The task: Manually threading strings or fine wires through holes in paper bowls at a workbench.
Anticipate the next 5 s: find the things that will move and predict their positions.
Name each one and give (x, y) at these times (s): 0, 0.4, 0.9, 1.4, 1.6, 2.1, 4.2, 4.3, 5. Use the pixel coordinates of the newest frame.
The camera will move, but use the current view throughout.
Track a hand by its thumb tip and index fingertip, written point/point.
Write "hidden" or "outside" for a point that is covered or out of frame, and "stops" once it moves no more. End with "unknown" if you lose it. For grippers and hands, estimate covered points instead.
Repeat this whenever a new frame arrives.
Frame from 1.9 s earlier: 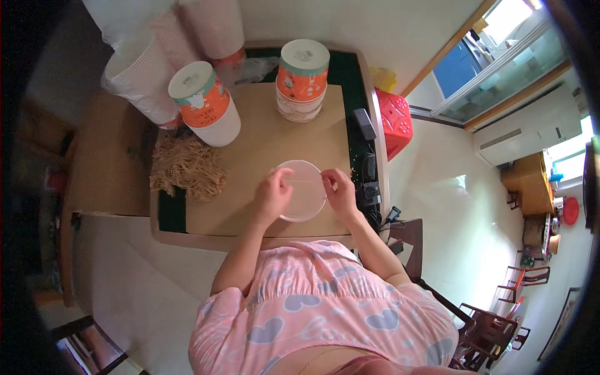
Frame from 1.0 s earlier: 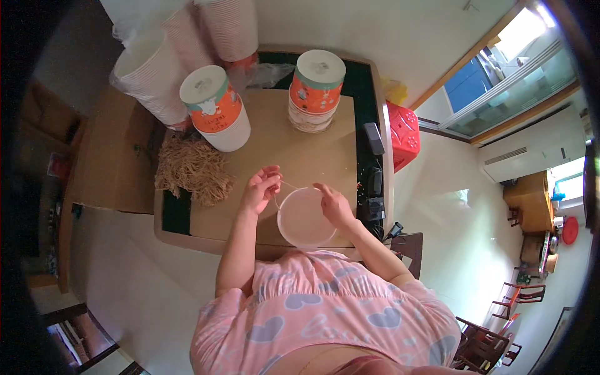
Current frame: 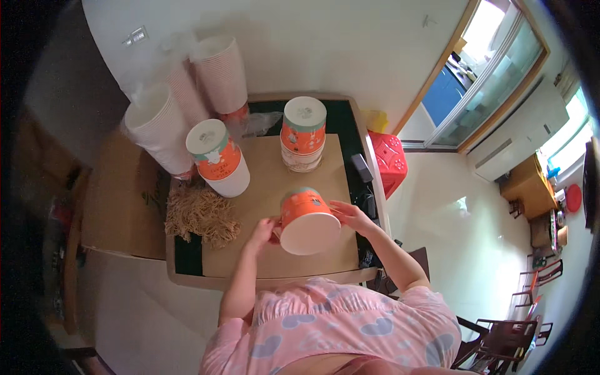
orange printed paper bowl: (307, 221) (307, 150) (300, 102) (305, 120) (304, 126) stops
orange printed paper bowl: hidden hidden hidden hidden hidden hidden (347, 200) (345, 203) (326, 206)
left hand: (279, 219)/(284, 224) (270, 146)/(271, 139) (269, 101)/(273, 89) (266, 168)/(265, 160) (239, 196)/(239, 191) (188, 173)/(186, 167) (239, 218)/(239, 218) (240, 217)/(239, 217) (152, 192)/(151, 188)
right hand: (334, 213)/(327, 205) (349, 156)/(344, 132) (330, 125)/(327, 105) (328, 125)/(318, 110) (330, 136)/(317, 125) (257, 160)/(252, 154) (367, 204)/(370, 201) (365, 206)/(368, 204) (345, 203)/(344, 198)

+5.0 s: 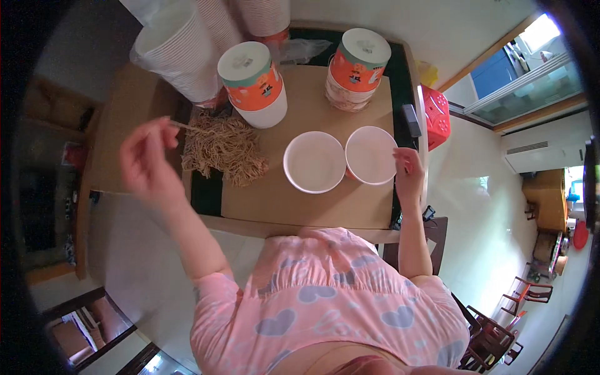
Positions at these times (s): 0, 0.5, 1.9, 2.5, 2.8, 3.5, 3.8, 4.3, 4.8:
orange printed paper bowl: (315, 162) (315, 162) (315, 162) (315, 162) (315, 162) (302, 179) (303, 180) stops
tan twine string: (187, 128) (283, 217) (342, 206) (343, 205) (344, 208) (325, 198) (326, 199) (336, 206) (332, 198)
left hand: (159, 133)/(158, 126) (279, 214)/(278, 213) (341, 197)/(339, 207) (340, 199)/(339, 206) (340, 188)/(338, 173) (317, 194)/(319, 179) (322, 194)/(323, 183) (329, 191)/(328, 190) (323, 183)/(325, 184)
right hand: (396, 159)/(397, 152) (283, 230)/(282, 206) (346, 205)/(346, 204) (346, 205)/(346, 204) (346, 193)/(346, 193) (325, 183)/(327, 181) (325, 185)/(328, 182) (336, 191)/(336, 188) (325, 230)/(318, 222)

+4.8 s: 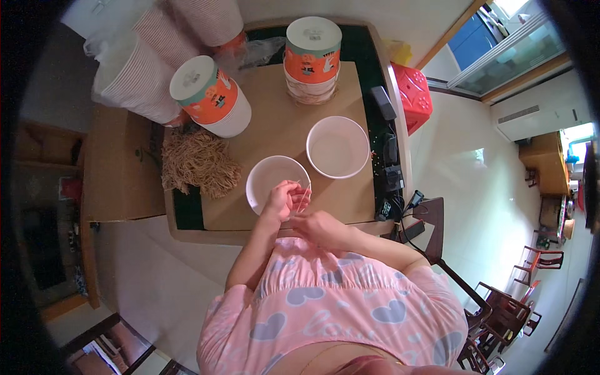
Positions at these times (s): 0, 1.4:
left hand: (295, 183)/(297, 184) (309, 197)/(315, 192)
right hand: (297, 233)/(290, 225) (318, 187)/(317, 185)

